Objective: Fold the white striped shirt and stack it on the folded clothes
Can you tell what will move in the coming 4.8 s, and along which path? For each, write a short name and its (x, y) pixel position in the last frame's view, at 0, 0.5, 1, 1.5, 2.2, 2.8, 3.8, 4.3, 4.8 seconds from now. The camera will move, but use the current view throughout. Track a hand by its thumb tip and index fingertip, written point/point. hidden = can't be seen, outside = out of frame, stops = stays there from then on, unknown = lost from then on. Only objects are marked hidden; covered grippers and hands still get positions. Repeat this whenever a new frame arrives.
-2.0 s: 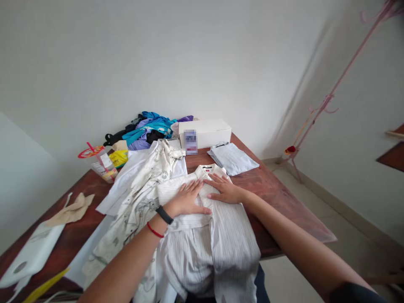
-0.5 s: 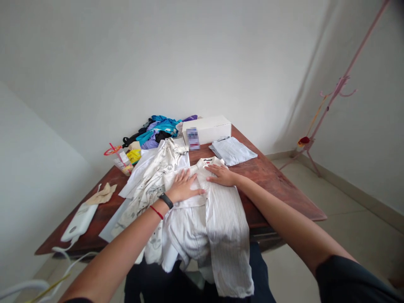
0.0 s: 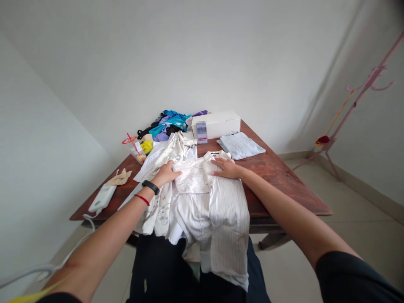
white striped shirt: (210, 205) (211, 203) (211, 206) (223, 208) (225, 210) (224, 210) (231, 208) (233, 210) (234, 212)
left hand: (181, 173)/(175, 163) (184, 169)/(182, 161) (188, 169)/(191, 166) (227, 172)/(231, 169) (224, 184)/(219, 176) (204, 214)/(202, 214) (240, 254)/(234, 256) (273, 293)/(264, 288) (242, 214)/(241, 186)

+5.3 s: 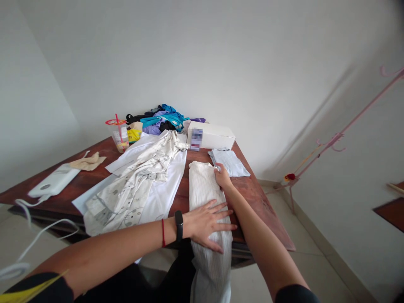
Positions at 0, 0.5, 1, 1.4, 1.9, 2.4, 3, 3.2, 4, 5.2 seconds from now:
white striped shirt: (210, 226) (210, 218) (210, 215) (210, 214) (211, 222) (210, 220) (212, 219) (212, 218) (212, 215) (180, 191)
left hand: (225, 253)/(238, 227) (233, 252)/(241, 240) (231, 251)/(245, 239) (227, 253)/(245, 239) (208, 172)/(208, 163) (201, 172)/(196, 169) (199, 166)/(190, 159) (200, 169)/(197, 159) (204, 172)/(203, 157) (154, 136)/(147, 129)

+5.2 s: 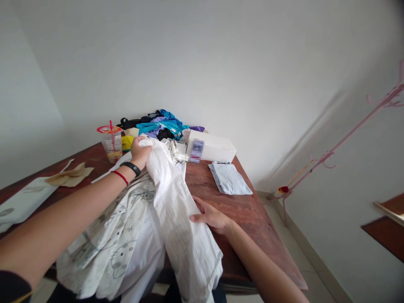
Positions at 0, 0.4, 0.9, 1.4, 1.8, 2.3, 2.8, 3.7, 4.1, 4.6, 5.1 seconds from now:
white striped shirt: (180, 215) (190, 195) (198, 192) (198, 202) (196, 201) (196, 201) (200, 203) (202, 207) (201, 207) (205, 209) (202, 207)
left hand: (152, 147)/(145, 139) (144, 157)/(137, 150) (149, 158)/(146, 150) (165, 178)/(158, 157) (255, 259)/(252, 226) (263, 242)/(265, 235) (261, 228)/(264, 229) (270, 269)/(267, 266) (267, 261)/(264, 262) (273, 267)/(267, 270) (283, 284)/(270, 270)
right hand: (192, 220)/(185, 199) (212, 198)/(207, 188) (244, 203)/(236, 197) (268, 232)/(264, 226) (264, 241)/(257, 232) (278, 247)/(281, 232) (272, 275)/(265, 265) (276, 238)/(269, 236) (271, 225)/(267, 226) (263, 226)/(259, 221) (265, 223)/(267, 221)

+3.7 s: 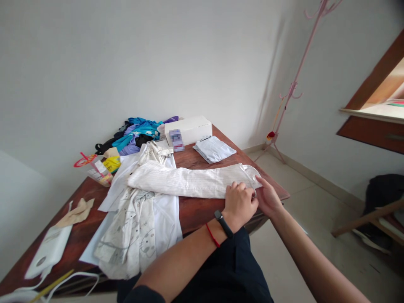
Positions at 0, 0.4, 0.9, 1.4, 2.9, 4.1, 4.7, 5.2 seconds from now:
left hand: (256, 198)/(254, 197) (253, 195)/(253, 196) (255, 195)/(251, 200) (263, 202)/(257, 198) (253, 198)/(247, 203) (244, 189)/(239, 177) (274, 209)/(256, 180) (266, 209)/(247, 172)
right hand: (254, 176)/(250, 177) (251, 169)/(249, 171) (245, 173)/(243, 170) (247, 169)/(249, 167) (247, 171)/(251, 171) (251, 174)/(249, 173) (254, 183)/(248, 179) (262, 176)/(245, 173)

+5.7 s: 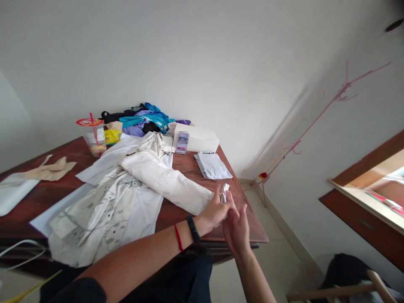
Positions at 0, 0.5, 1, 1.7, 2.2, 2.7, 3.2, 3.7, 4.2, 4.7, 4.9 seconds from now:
white striped shirt: (178, 188) (172, 183) (168, 178) (169, 181) (172, 182) (178, 183) stops
left hand: (230, 203)/(221, 183) (202, 194)/(201, 170) (177, 180)/(180, 160) (213, 190)/(226, 169) (215, 190)/(224, 174) (204, 192)/(214, 178) (200, 189)/(205, 181) (197, 187)/(205, 181) (194, 195)/(202, 186) (190, 189)/(200, 183) (189, 189)/(198, 184)
right hand: (245, 203)/(226, 191) (219, 196)/(211, 183) (188, 209)/(196, 179) (167, 204)/(168, 187) unknown

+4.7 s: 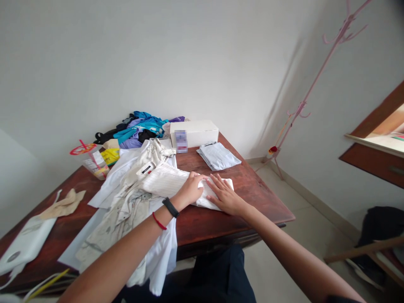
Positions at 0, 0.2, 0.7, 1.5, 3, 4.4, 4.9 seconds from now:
left hand: (200, 187)/(209, 178) (199, 187)/(207, 180) (221, 191)/(218, 178) (205, 190)/(206, 178) (205, 190)/(199, 177) (199, 184)/(197, 171) (200, 182)/(200, 168)
right hand: (208, 197)/(206, 180) (205, 200)/(204, 182) (210, 199)/(204, 184) (208, 181)/(206, 177) (211, 179)/(214, 181) (211, 181)/(214, 182) (210, 177)/(212, 180)

